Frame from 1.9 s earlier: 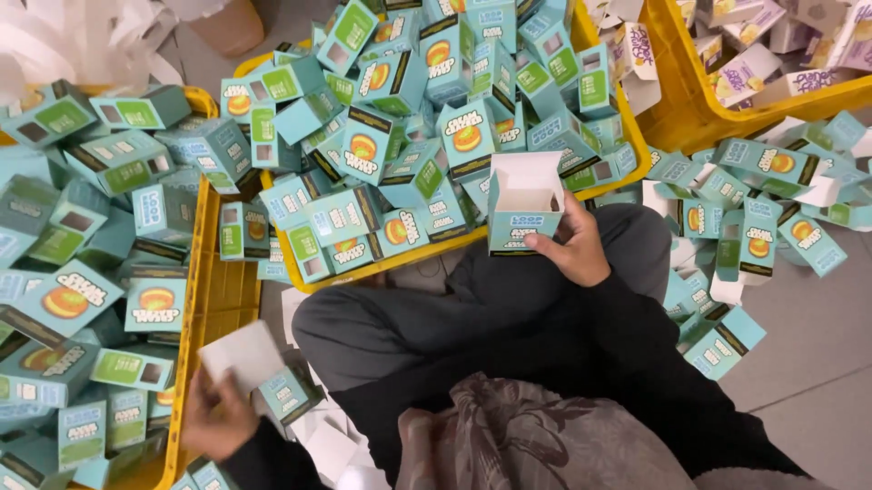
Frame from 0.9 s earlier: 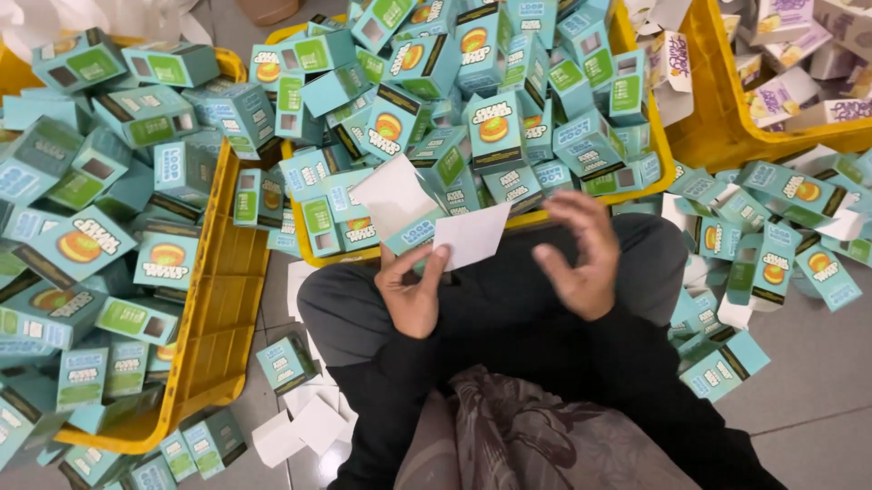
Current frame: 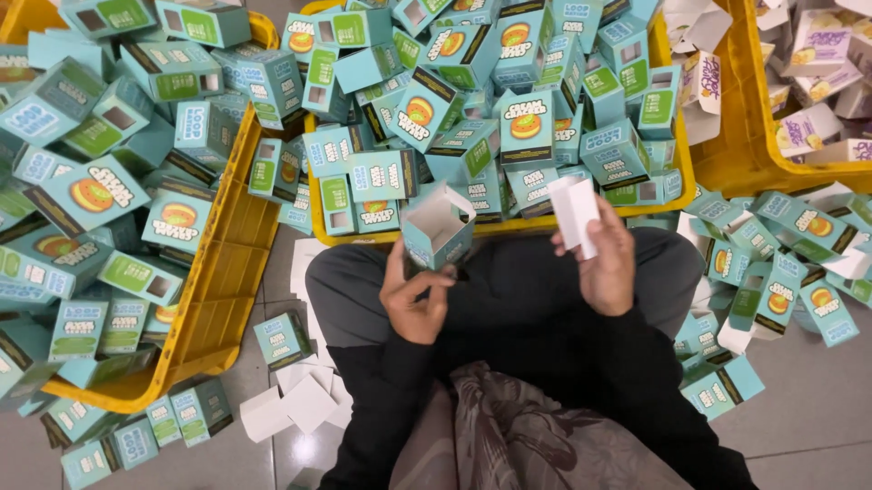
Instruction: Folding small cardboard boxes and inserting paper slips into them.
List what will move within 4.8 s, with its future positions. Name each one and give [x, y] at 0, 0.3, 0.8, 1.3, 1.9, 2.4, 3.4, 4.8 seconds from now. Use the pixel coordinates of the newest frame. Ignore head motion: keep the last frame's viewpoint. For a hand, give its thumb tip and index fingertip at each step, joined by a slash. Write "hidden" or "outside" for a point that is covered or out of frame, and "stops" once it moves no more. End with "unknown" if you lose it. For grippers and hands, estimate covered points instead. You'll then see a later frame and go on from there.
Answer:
teal cream cracker box: [437, 227] [380, 242] [340, 257] [344, 260] [337, 268] [331, 267] [326, 253] [312, 280]
white paper slip: [575, 215] [507, 246] [348, 270] [342, 279] hidden hidden [327, 243] hidden
left hand: [448, 263]/[458, 279] [388, 271]/[339, 260] [349, 277]/[318, 268] [355, 274]/[324, 271] [353, 283]/[323, 275] [348, 277]/[311, 276] [359, 267]/[307, 258] [350, 288]/[298, 279]
right hand: [594, 221]/[582, 190] [523, 240]/[510, 223] [351, 257]/[334, 253] [334, 270]/[348, 274] [326, 290]/[352, 282] [337, 269]/[361, 280] [341, 237]/[315, 235] [311, 286]/[289, 285]

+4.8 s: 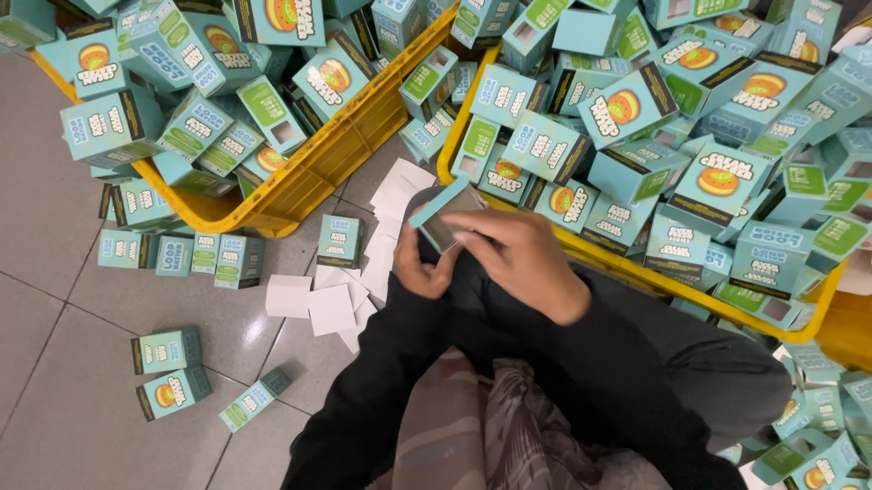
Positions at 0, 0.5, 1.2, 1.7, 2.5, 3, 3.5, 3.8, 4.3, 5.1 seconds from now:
teal cream cracker box: [448, 218] [466, 259] [484, 271] [494, 279] [488, 275] [490, 279] [488, 277] [495, 237] [503, 237] [789, 105]
left hand: [461, 241]/[423, 206] [476, 312]/[440, 244] [503, 306]/[432, 229] [516, 314]/[440, 230] [512, 305]/[437, 225] [518, 310]/[467, 238] [519, 307]/[457, 240] [470, 218]/[468, 201] [476, 217]/[476, 199] [373, 251]/[356, 223]
right hand: [465, 227]/[447, 215] [495, 279]/[492, 237] [500, 276]/[510, 233] [522, 254]/[511, 241] [493, 281]/[496, 235] [490, 285]/[489, 250] [490, 276]/[500, 251] [516, 275]/[531, 190] [497, 298]/[551, 188] [722, 137]/outside

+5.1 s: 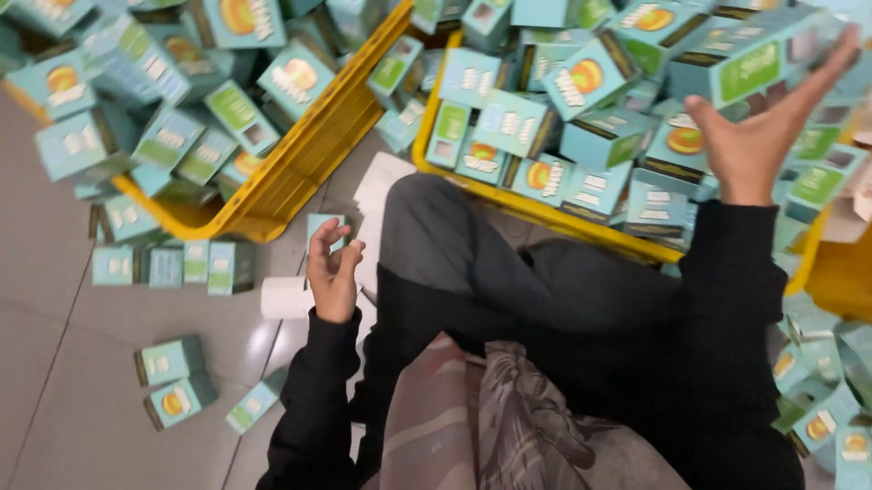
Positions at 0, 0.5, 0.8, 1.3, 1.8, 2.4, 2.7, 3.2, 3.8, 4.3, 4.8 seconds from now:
teal cream cracker box: [760, 61] [685, 101] stops
teal cream cracker box: [793, 375] [793, 375] [793, 375] [802, 362] outside [597, 266] [566, 250] [549, 254] [553, 263] [597, 244] [552, 264]
left hand: [356, 249]/[337, 223] [353, 255]/[333, 231] [407, 249]/[396, 230] [443, 258]/[438, 241] [466, 263]/[459, 242] [613, 322]/[604, 221] [554, 238]/[553, 237] [538, 237]/[536, 255] [518, 221]/[515, 194] [542, 265]/[539, 210] [544, 245]/[519, 183]
right hand: [698, 101]/[845, 41] [777, 187]/[857, 159] [865, 346]/outside [745, 345]/[791, 343] outside [669, 276]/[645, 248] [626, 270]/[621, 238] [579, 265]/[581, 255] [573, 285]/[613, 227] [620, 254]/[610, 222] [570, 281]/[588, 232]

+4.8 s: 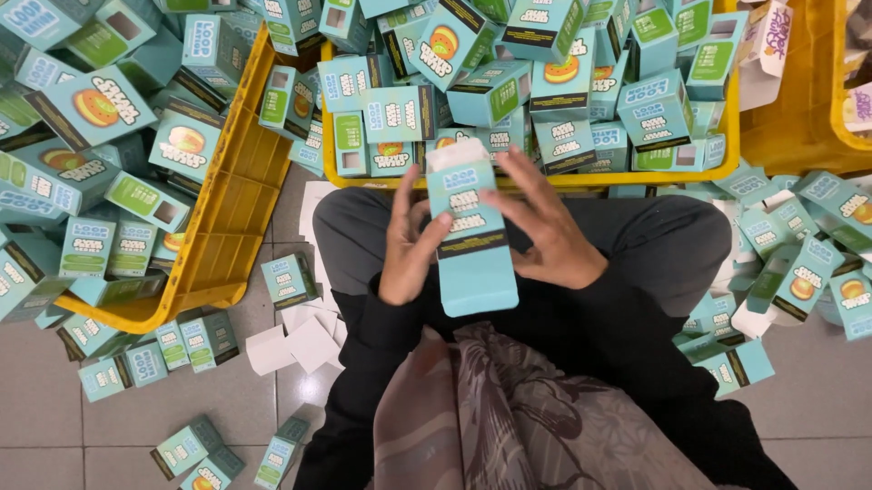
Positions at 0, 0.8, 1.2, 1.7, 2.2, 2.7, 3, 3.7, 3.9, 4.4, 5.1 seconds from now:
teal cream cracker box: [470, 229] [474, 247] [477, 266] [469, 267] [460, 256] [464, 256] [457, 255] [459, 258] [459, 259] [456, 261] [476, 253]
left hand: [449, 215]/[415, 164] [472, 247]/[443, 192] [469, 257]/[452, 216] [456, 261]/[447, 229] [499, 272]/[412, 218] [501, 276]/[420, 219] [495, 274]/[414, 218] [492, 278]/[414, 222] [493, 278]/[415, 215] [495, 277]/[431, 229] [364, 270]/[321, 247]
right hand: [492, 238]/[478, 189] [489, 227]/[484, 186] [487, 222]/[492, 222] [489, 229]/[504, 230] [467, 245]/[466, 211] [475, 217]/[469, 212] [482, 227]/[467, 215] [500, 230]/[464, 217] [488, 251]/[462, 221] [477, 250]/[463, 232] [503, 211]/[497, 181]

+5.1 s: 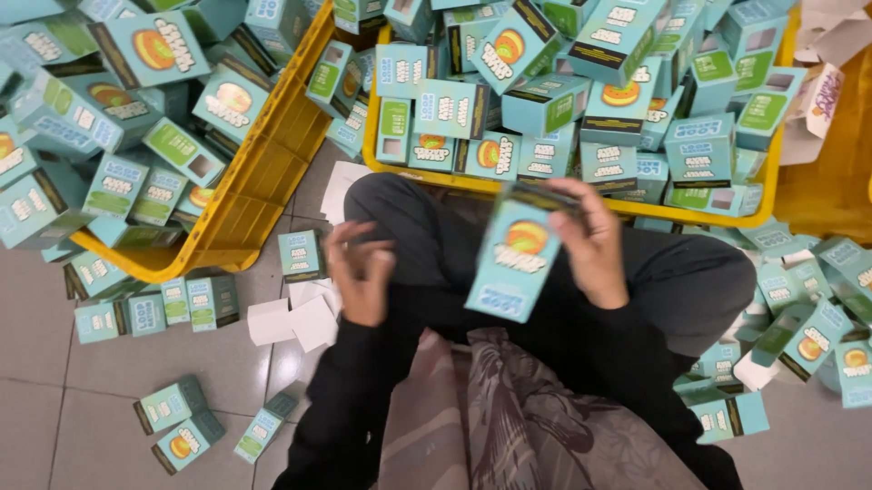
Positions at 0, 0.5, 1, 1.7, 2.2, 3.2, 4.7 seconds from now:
teal cream cracker box: [519, 252] [544, 230] [554, 229] [541, 260] [429, 171] [443, 163] [399, 207]
white paper slip: [313, 324] [317, 310] [266, 305] [371, 270] [508, 223] [493, 219] hidden
left hand: [389, 251]/[349, 222] [348, 313]/[298, 304] [269, 300]/[247, 308] [519, 273]/[500, 281] [482, 228]/[473, 217] [497, 245]/[471, 214] [394, 229]/[365, 210]
right hand: [548, 216]/[545, 185] [582, 193]/[584, 167] [596, 193]/[596, 169] [553, 260]/[542, 199] [524, 220]/[525, 217] [509, 254]/[519, 207] [399, 234]/[378, 220]

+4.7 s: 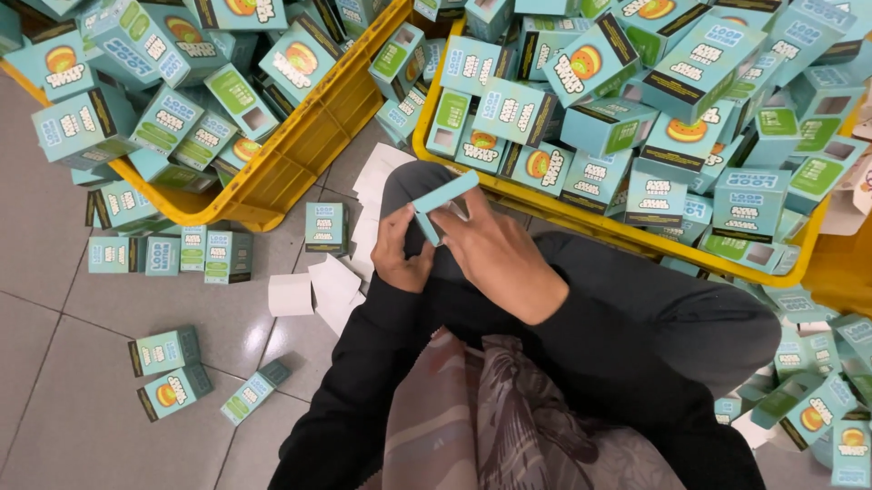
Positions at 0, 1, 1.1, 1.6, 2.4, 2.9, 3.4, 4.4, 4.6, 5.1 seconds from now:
teal cream cracker box: [444, 207] [446, 212] [445, 214] [441, 215] [497, 262] [505, 264] [502, 273] [491, 255] [476, 255] [469, 254]
left hand: [431, 228]/[412, 203] [430, 230]/[411, 204] [430, 230]/[410, 204] [430, 228]/[405, 204] [504, 317]/[484, 247] [490, 278]/[492, 246] [501, 288]/[473, 237] [492, 256]/[466, 228] [481, 236]/[470, 246] [461, 233]/[470, 248]
right hand: [450, 232]/[432, 214] [442, 221]/[454, 245] [440, 221]/[449, 243] [437, 223]/[437, 218] [507, 284]/[509, 252] [503, 285]/[526, 282] [505, 283]/[524, 242] [514, 231]/[500, 211] [493, 240]/[485, 220] [484, 236]/[474, 219]

